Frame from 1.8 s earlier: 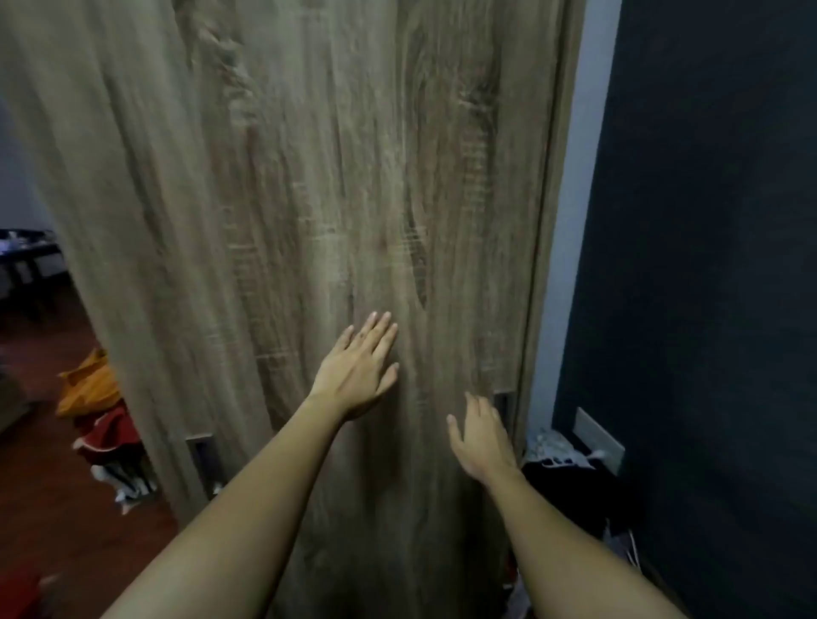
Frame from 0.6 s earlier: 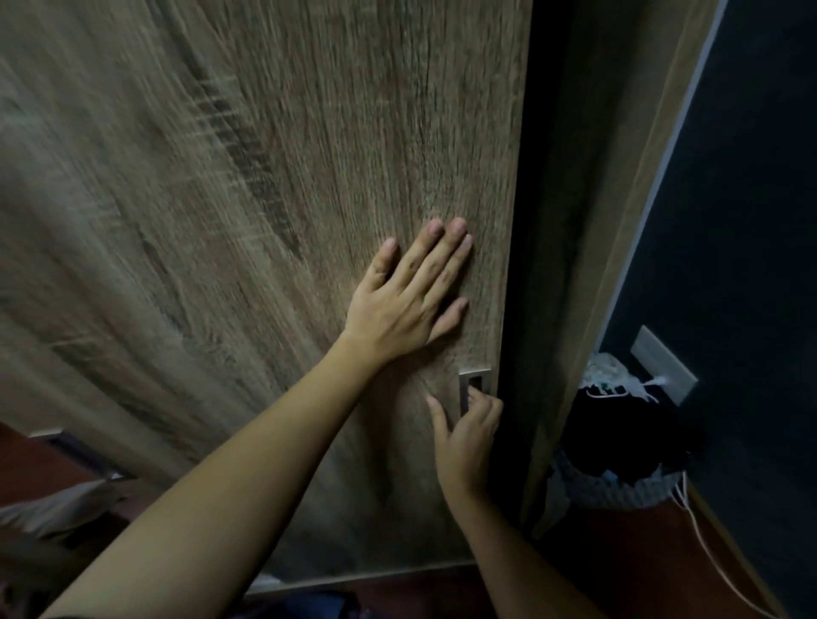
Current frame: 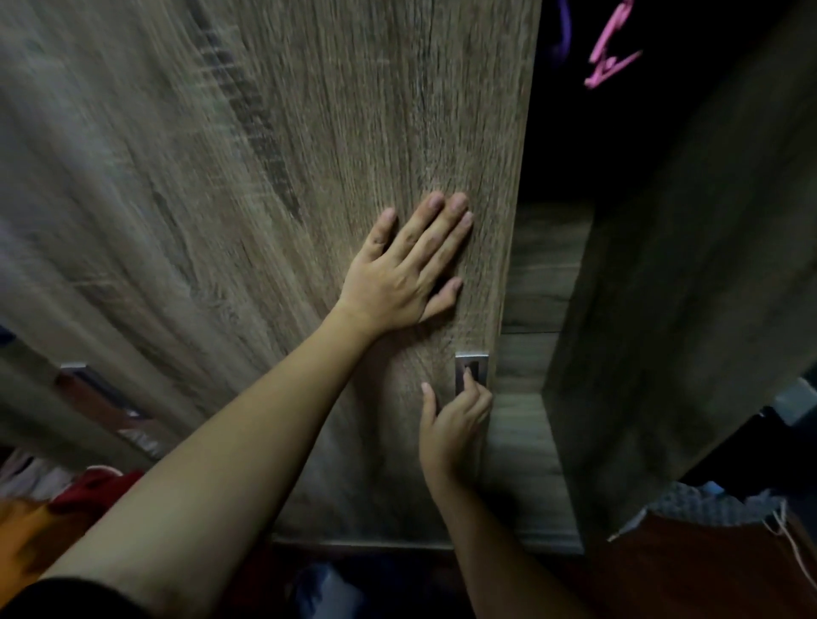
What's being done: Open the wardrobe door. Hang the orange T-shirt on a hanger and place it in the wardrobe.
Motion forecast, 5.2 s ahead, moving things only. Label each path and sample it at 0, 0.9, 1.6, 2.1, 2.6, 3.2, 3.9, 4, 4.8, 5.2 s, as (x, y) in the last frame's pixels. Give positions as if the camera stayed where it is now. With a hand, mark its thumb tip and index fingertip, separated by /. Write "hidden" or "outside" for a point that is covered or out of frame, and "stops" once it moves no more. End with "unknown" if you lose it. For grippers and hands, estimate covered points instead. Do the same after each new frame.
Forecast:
wooden sliding wardrobe door: (255, 198) outside outside outside stops
orange T-shirt: (32, 542) (32, 542) (32, 542) (32, 542) outside hidden outside outside outside (386, 600)
left hand: (456, 268)/(461, 204) (244, 282)/(214, 223) (207, 281)/(190, 219) outside outside unknown
right hand: (427, 378)/(465, 370) (266, 378)/(298, 377) (265, 411)/(279, 384) (83, 477)/(95, 461) outside (15, 216)/(59, 223) (234, 329)/(261, 424) (227, 371)/(257, 423) (270, 368)/(228, 370) (267, 302)/(257, 266)

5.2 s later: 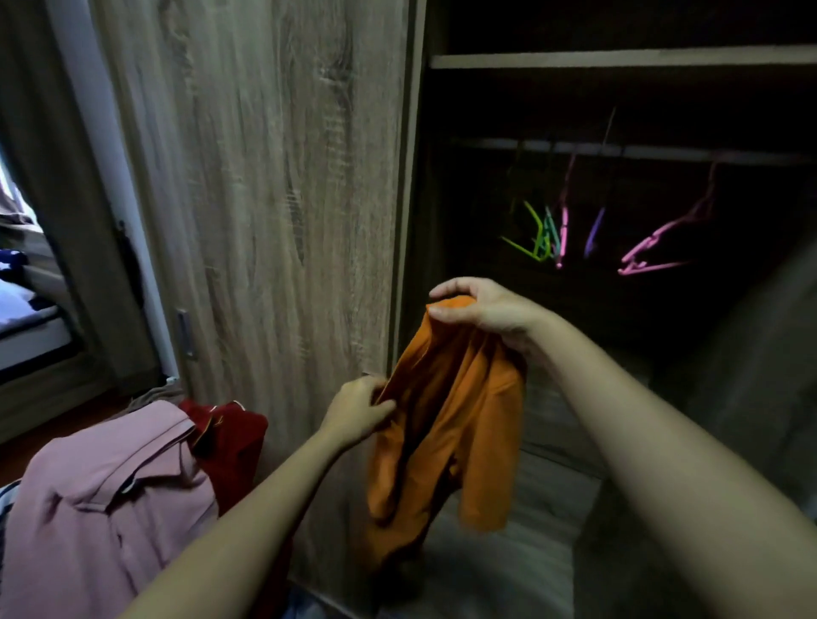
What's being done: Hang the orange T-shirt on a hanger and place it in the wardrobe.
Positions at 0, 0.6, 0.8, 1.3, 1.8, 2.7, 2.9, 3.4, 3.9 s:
orange T-shirt: (440, 421) (491, 478) (499, 481) (495, 430) (523, 397) (578, 339) (566, 344) (515, 437) (527, 427)
lime-green plastic hanger: (527, 232) (527, 232) (527, 232) (527, 232) (527, 232) (531, 217) (520, 224) (453, 295) (442, 338)
left hand: (395, 401)/(398, 403) (416, 317)/(422, 321) (433, 315)/(440, 306) (434, 270)/(446, 269) (484, 239)/(477, 229) (533, 190)/(533, 186) (516, 206)/(525, 200) (417, 298)/(421, 295) (403, 331)/(412, 329)
right hand: (429, 311)/(427, 300) (580, 320)/(574, 334) (585, 336)/(594, 330) (629, 329)/(590, 319) (577, 310)/(560, 275) (624, 312)/(601, 265) (612, 317)/(587, 272) (562, 357)/(555, 322) (545, 346)/(523, 308)

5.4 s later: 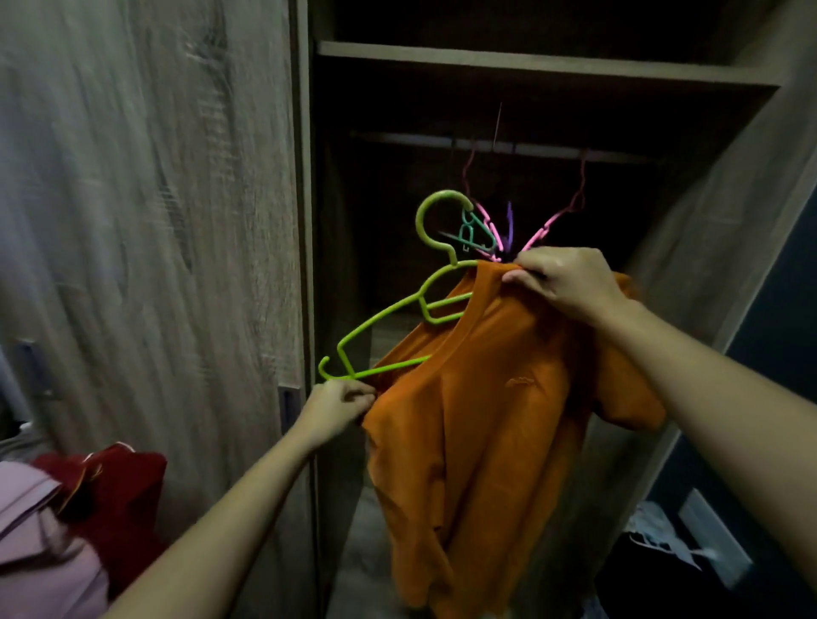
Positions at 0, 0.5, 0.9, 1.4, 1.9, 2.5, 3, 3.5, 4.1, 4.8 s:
orange T-shirt: (485, 428) (481, 459) (437, 484) (416, 465) (420, 471) (422, 467) (383, 427) (409, 415) (398, 439) (332, 423)
lime-green plastic hanger: (447, 296) (464, 342) (424, 347) (436, 328) (422, 337) (440, 318) (390, 273) (407, 262) (428, 278) (373, 247)
left hand: (371, 398)/(375, 398) (341, 425)/(350, 398) (383, 339)/(384, 329) (359, 336)/(362, 328) (383, 335)/(390, 325) (358, 326)/(368, 308) (299, 273)/(310, 276) (318, 269)/(329, 270) (344, 279)/(351, 271) (336, 338)/(349, 280)
right hand: (509, 272)/(518, 270) (521, 321)/(526, 327) (479, 334)/(480, 345) (495, 314)/(482, 324) (498, 318)/(487, 327) (498, 318)/(494, 330) (545, 365)/(546, 356) (552, 290)/(549, 275) (458, 290)/(461, 271) (344, 242)/(354, 266)

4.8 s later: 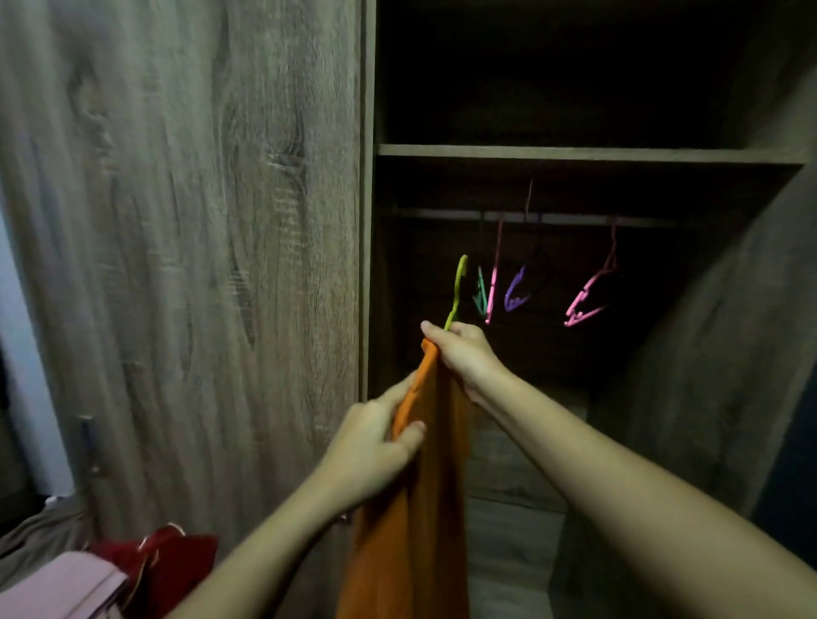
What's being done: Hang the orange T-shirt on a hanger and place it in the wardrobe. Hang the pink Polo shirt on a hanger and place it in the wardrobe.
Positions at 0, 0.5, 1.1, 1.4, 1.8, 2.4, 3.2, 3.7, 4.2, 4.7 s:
orange T-shirt: (415, 504) (456, 428) (438, 369) (430, 373) (437, 383) (409, 391) stops
lime-green plastic hanger: (449, 325) (438, 279) (431, 239) (431, 235) (431, 241) hidden hidden hidden hidden hidden
pink polo shirt: (64, 590) (64, 590) (64, 590) (64, 590) (64, 590) (64, 590) outside outside (279, 556) (546, 487)
left hand: (426, 419)/(435, 360) (387, 320)/(365, 285) (376, 298)/(354, 263) (377, 297)/(356, 261) (374, 301)/(355, 262) (306, 339)/(282, 300) outside outside (115, 483)/(90, 469) (490, 525)/(444, 454)
right hand: (416, 320)/(425, 342) (436, 292)/(435, 283) (433, 253)/(426, 257) (430, 251)/(431, 257) (432, 263)/(434, 267) (361, 310)/(351, 301) (56, 591)/(100, 567) (99, 430)/(73, 441) (318, 208)/(306, 207) (532, 226)/(527, 226)

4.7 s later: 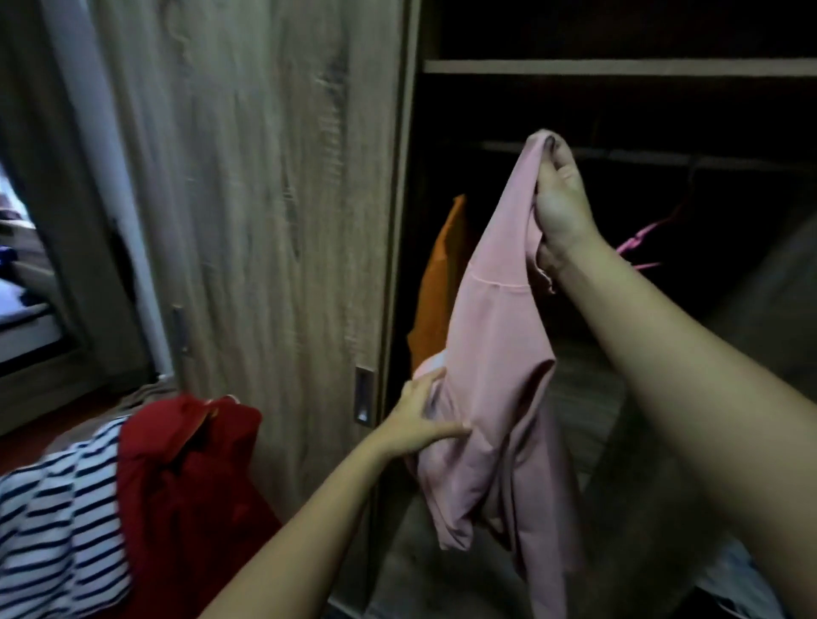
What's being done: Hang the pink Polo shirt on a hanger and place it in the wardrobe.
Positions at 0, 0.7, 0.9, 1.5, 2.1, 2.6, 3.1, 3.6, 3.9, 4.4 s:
pink polo shirt: (498, 383) (566, 454) (562, 470) (514, 466) (507, 477) (547, 500) (562, 505) (513, 445) (517, 438) (488, 429)
left hand: (472, 433)/(447, 372) (496, 340)/(510, 325) (520, 319)/(547, 282) (507, 269)/(512, 259) (426, 343)/(432, 344) (470, 348)/(475, 351) (485, 335)/(491, 332) (464, 294)/(481, 280) (450, 295)/(456, 292) (433, 316)/(444, 320)
right hand: (547, 140)/(538, 137) (663, 261)/(646, 260) (605, 315)/(590, 303) (534, 367)/(529, 365) (596, 331)/(593, 356) (643, 365)/(628, 387) (646, 377)/(621, 388) (635, 399)/(618, 377) (631, 334)/(615, 322) (611, 356)/(591, 348)

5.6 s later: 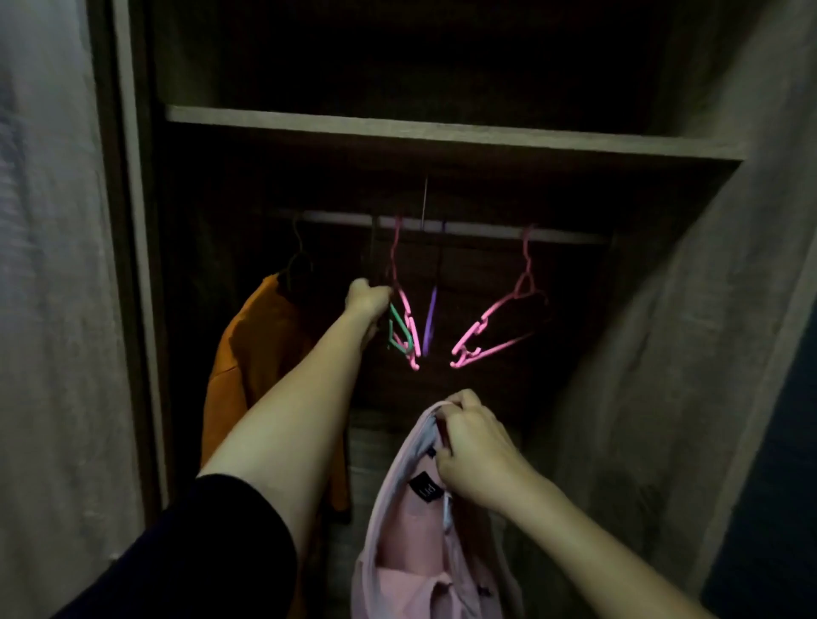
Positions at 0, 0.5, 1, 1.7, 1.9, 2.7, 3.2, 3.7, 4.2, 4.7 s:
pink polo shirt: (428, 542) (391, 601) outside outside outside outside outside outside outside outside
mint-green plastic hanger: (393, 322) (305, 329) (96, 588) (134, 570) (201, 474) (410, 498) (359, 533) (345, 512) (165, 406) (168, 419)
left hand: (395, 289)/(390, 290) (303, 341)/(315, 328) (53, 570)/(77, 537) (118, 520)/(112, 470) outside (176, 558)/(165, 576) (164, 470)/(174, 466) (218, 496)/(206, 433) (46, 419)/(22, 445) (62, 428)/(7, 469)
right hand: (442, 440)/(434, 409) (450, 447)/(434, 411) (400, 496)/(398, 449) (280, 480)/(358, 455) (311, 428)/(384, 421) (513, 503)/(556, 492) (457, 519)/(513, 525) (466, 482)/(491, 498) (542, 532)/(531, 531) (581, 604)/(619, 593)

